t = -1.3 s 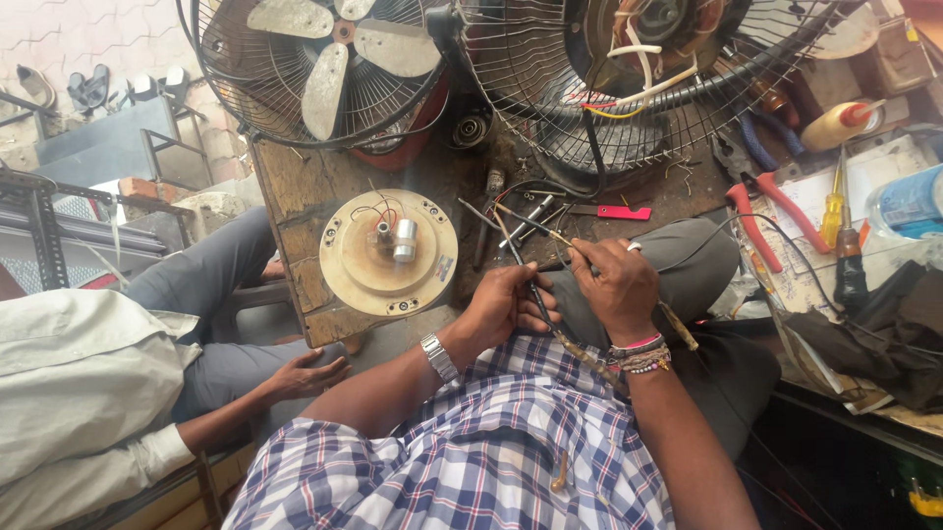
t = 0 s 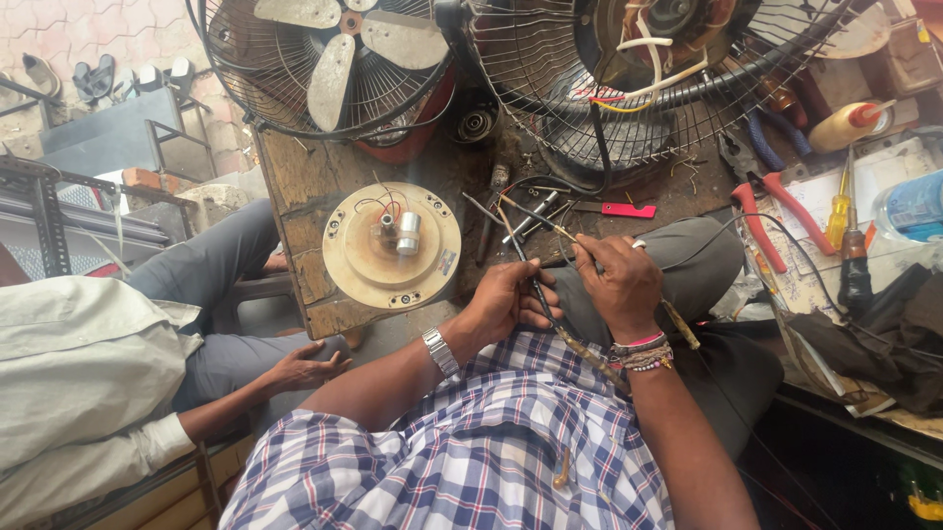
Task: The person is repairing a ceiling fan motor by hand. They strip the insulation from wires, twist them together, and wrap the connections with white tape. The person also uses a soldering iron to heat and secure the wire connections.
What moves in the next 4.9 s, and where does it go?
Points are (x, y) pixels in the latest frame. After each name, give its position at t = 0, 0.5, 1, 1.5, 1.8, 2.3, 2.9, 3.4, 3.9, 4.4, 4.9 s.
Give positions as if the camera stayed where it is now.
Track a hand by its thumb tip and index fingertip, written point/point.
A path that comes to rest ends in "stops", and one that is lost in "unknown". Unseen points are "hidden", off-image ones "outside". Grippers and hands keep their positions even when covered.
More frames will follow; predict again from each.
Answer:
thin black test probe with taped lead: (530, 275) (531, 274) (600, 241) (685, 262) (678, 260) (654, 252) (669, 250) (651, 251) (551, 239) (540, 256) (551, 282)
black and tan test probe: (570, 237) (569, 237) (629, 244) (711, 255) (702, 251) (678, 247) (691, 247) (671, 251) (667, 184) (696, 126) (700, 124)
white-sleeved fan motor wires: (650, 49) (650, 49) (650, 49) (649, 15) (632, 42) (633, 44) stops
left hand: (531, 261)/(548, 281) (532, 262)/(549, 280) (610, 284)/(623, 235) (644, 51)/(661, 6) (610, 49)/(610, 28) (603, 68)/(603, 53) (514, 143)/(516, 135) (602, 266)/(608, 249) (567, 266)/(577, 264) (551, 274)/(560, 281) (553, 279)/(563, 295)
right hand: (571, 243)/(577, 232) (573, 245)/(577, 235) (629, 294)/(620, 281) (690, 304)/(680, 296) (683, 304)/(673, 295) (668, 303)/(658, 291) (674, 300)/(666, 289) (656, 304)/(653, 293) (688, 240)/(702, 232) (731, 197)/(741, 194) (745, 217)/(752, 199)

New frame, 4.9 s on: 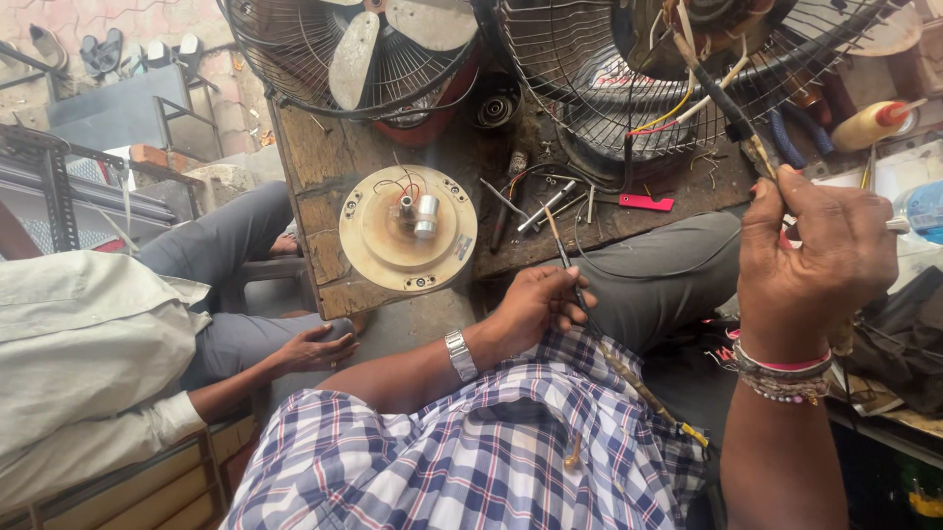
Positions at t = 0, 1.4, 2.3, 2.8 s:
thin black test probe with taped lead: (569, 271) (560, 259) (554, 251) (555, 250)
left hand: (571, 268)/(580, 284) (556, 251)/(568, 261) (550, 241)/(566, 252) (551, 242)/(564, 253)
right hand: (772, 210)/(781, 192) (771, 204)/(780, 185) (765, 191)/(775, 177) (774, 200)/(781, 190)

